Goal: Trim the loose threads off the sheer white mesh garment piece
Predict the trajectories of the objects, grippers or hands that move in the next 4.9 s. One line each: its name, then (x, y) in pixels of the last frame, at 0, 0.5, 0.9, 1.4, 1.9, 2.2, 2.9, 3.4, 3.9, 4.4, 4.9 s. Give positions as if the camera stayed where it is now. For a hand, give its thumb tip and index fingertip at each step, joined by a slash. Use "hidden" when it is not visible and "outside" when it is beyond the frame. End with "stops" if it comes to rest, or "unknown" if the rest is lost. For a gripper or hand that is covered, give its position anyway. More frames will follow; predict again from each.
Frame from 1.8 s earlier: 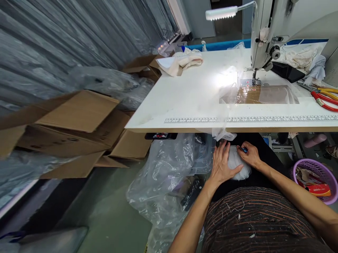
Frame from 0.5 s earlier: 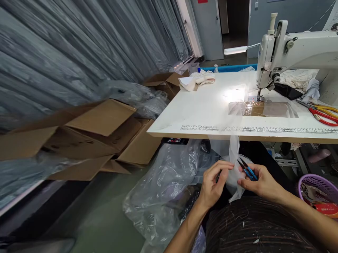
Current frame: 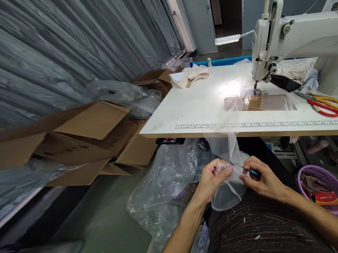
blue thread snips: (252, 172) (246, 163) (255, 167) (256, 165) (240, 165) (239, 165) (252, 158) (253, 160) (252, 159) (252, 160) (248, 163)
sheer white mesh piece: (229, 187) (233, 185) (236, 186) (236, 183) (229, 183) (227, 182) (239, 182) (242, 181) (240, 179) (238, 171) (241, 169)
left hand: (233, 168)/(226, 172) (237, 166)/(234, 167) (239, 161)/(234, 164) (239, 166)/(237, 166) (237, 166)/(236, 170) (235, 165)/(235, 171) (231, 165)/(226, 167) (227, 153)/(230, 168) (244, 171)/(242, 170) (241, 163)/(234, 163) (244, 166)/(235, 156)
right hand: (238, 179)/(243, 178) (244, 163)/(242, 176) (245, 170)/(246, 179) (246, 166)/(247, 172) (235, 160)/(243, 173) (235, 162)/(240, 175) (242, 165)/(241, 166) (242, 163)/(246, 171) (238, 165)/(241, 166) (237, 164)/(242, 168) (249, 156)/(248, 172)

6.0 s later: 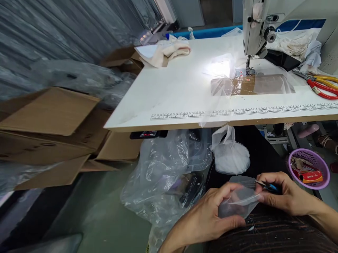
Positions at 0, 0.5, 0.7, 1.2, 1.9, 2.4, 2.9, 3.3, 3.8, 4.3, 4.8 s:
blue thread snips: (269, 186) (257, 160) (252, 145) (258, 141) (234, 135) (243, 164) (245, 158) (242, 166) (237, 156) (229, 156) (232, 161)
sheer white mesh piece: (239, 197) (243, 178) (233, 156) (235, 162) (235, 162) hidden hidden hidden hidden hidden hidden
sheer white mesh piece: (223, 134) (223, 134) (223, 134) (223, 134) (218, 137) (227, 178) (235, 169) (237, 175) (220, 180) (220, 180) (222, 180)
left hand: (245, 222)/(247, 195) (239, 188)/(239, 172) (223, 149)/(218, 143) (218, 147)/(216, 141) (227, 152)/(232, 152) (225, 157)/(232, 142) (221, 167)/(224, 160) (229, 168)/(234, 148) (226, 162)/(229, 161) (225, 162)/(228, 164) (230, 164)/(231, 168)
right hand: (253, 201)/(258, 201) (245, 171)/(249, 171) (242, 147)/(245, 150) (248, 141)/(250, 144) (221, 137)/(228, 144) (232, 169)/(228, 170) (241, 167)/(230, 170) (241, 176)/(231, 182) (238, 150)/(233, 166) (226, 154)/(229, 166) (228, 157)/(230, 166)

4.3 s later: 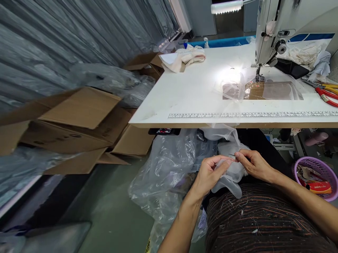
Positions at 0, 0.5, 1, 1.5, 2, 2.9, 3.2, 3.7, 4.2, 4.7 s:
blue thread snips: (237, 156) (240, 161) (260, 151) (261, 150) (243, 138) (248, 162) (241, 160) (237, 156) (246, 155) (251, 157)
sheer white mesh piece: (227, 177) (229, 177) (239, 158) (238, 161) (238, 161) hidden hidden hidden hidden hidden
sheer white mesh piece: (221, 134) (221, 134) (221, 134) (221, 134) (228, 138) (238, 187) (229, 182) (227, 179) (232, 177) (239, 171)
left hand: (233, 160)/(235, 163) (237, 163)/(238, 168) (233, 151)/(230, 145) (221, 149)/(210, 138) (223, 144)/(216, 132) (241, 163)/(241, 163) (235, 160)/(234, 162) (234, 159)/(233, 161) (232, 156)/(231, 158) (234, 154)/(230, 154)
right hand: (234, 153)/(236, 165) (236, 156)/(236, 166) (252, 152)/(254, 157) (253, 147)/(254, 149) (233, 136)/(232, 139) (247, 162)/(246, 173) (241, 156)/(238, 169) (235, 151)/(235, 164) (246, 144)/(237, 161) (250, 143)/(242, 163)

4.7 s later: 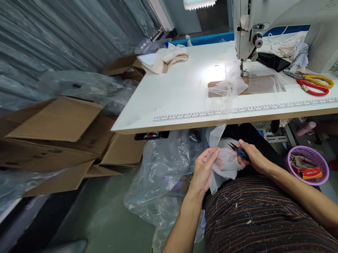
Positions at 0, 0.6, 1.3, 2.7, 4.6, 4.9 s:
blue thread snips: (239, 151) (240, 148) (243, 156) (243, 154) (251, 149) (252, 149)
sheer white mesh piece: (223, 165) (228, 159) (230, 172) (232, 159) (231, 154) (230, 157)
left hand: (222, 150)/(219, 151) (238, 162)/(235, 151) (233, 158)/(237, 166) (237, 155)/(227, 148) (224, 149)/(219, 138) unknown
right hand: (237, 138)/(232, 158) (228, 154)/(230, 156) (237, 164)/(229, 165) (242, 147)/(242, 163) (245, 151)/(247, 153) (248, 151)/(250, 148)

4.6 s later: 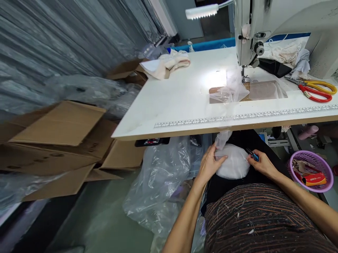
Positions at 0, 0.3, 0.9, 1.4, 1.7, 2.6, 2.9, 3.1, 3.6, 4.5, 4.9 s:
blue thread snips: (253, 155) (254, 155) (247, 141) (237, 140) (244, 161) (260, 152) (263, 153) (262, 153) (262, 152) (252, 159) (247, 158)
sheer white mesh piece: (223, 138) (223, 138) (221, 146) (224, 152) (224, 188) (246, 163) (254, 161) (257, 163) (252, 164) (245, 170) (241, 171)
right hand: (247, 158)/(249, 159) (249, 158)/(252, 155) (236, 140)/(235, 143) (223, 145)/(232, 152) (229, 167)/(235, 173) (245, 159)/(249, 160) (249, 158)/(251, 160) (250, 160)/(248, 159) (247, 161)/(248, 159) (250, 154)/(248, 167) (249, 157)/(249, 168)

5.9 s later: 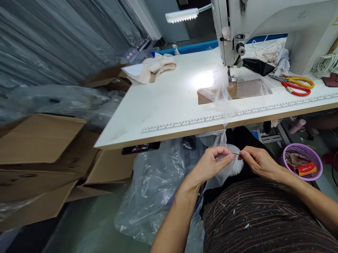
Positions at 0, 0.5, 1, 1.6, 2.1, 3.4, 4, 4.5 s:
blue thread snips: (238, 155) (243, 143) (249, 162) (229, 154) (226, 155) (242, 149) (239, 146) (241, 135)
sheer white mesh piece: (222, 170) (221, 171) (224, 167) (223, 170) (222, 172) (226, 159) stops
left hand: (237, 155)/(233, 160) (237, 155)/(236, 160) (213, 157)/(221, 162) (224, 160)/(225, 161) (223, 162)/(224, 164) (211, 151)/(212, 148) (234, 161)/(230, 149) (220, 139)/(214, 138)
right hand: (238, 151)/(237, 162) (240, 150)/(238, 153) (238, 166)/(238, 168) (229, 150)/(231, 163) (223, 152)/(228, 163) (235, 150)/(237, 153) (234, 144)/(235, 151) (235, 136)/(234, 140)

